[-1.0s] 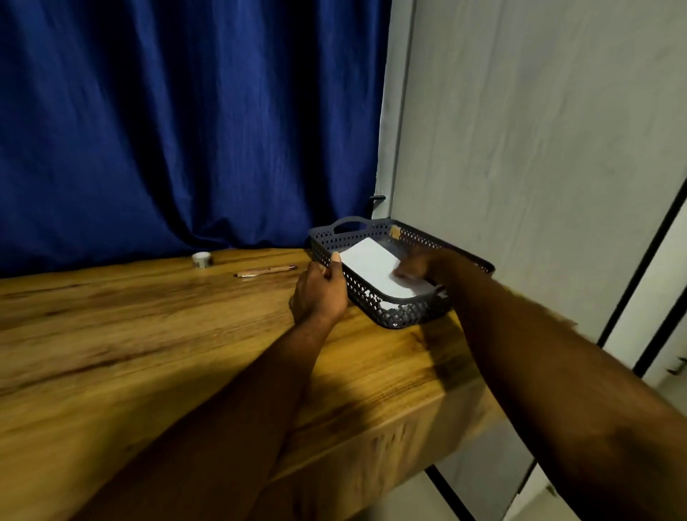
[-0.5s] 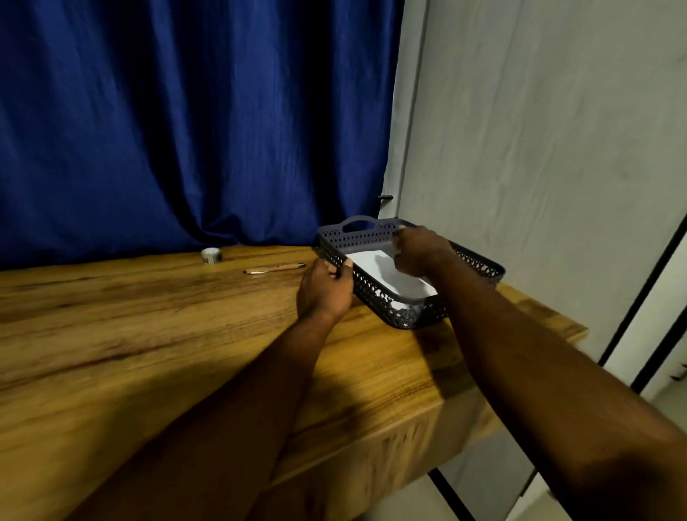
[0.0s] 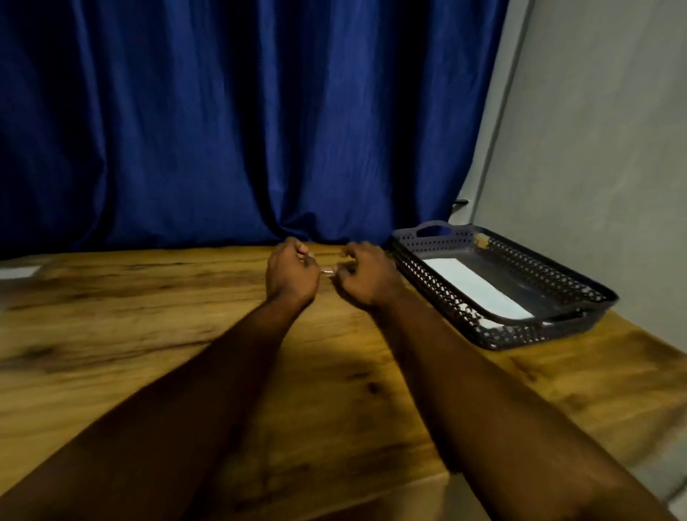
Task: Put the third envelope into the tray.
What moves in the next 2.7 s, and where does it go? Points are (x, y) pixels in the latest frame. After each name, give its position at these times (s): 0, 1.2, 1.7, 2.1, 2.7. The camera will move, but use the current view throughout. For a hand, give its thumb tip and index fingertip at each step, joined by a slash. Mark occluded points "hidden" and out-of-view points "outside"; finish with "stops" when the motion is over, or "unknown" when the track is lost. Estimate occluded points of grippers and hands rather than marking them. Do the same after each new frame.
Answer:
slim orange pen: (334, 272) (357, 269) stops
left hand: (307, 257)/(308, 256) (342, 258)/(338, 258) (340, 257)/(331, 248) (270, 266)/(254, 255) (43, 320)/outside
right hand: (340, 272)/(345, 263) (351, 269)/(343, 261) (355, 261)/(350, 256) (290, 287)/(288, 282) (130, 312)/(132, 301)

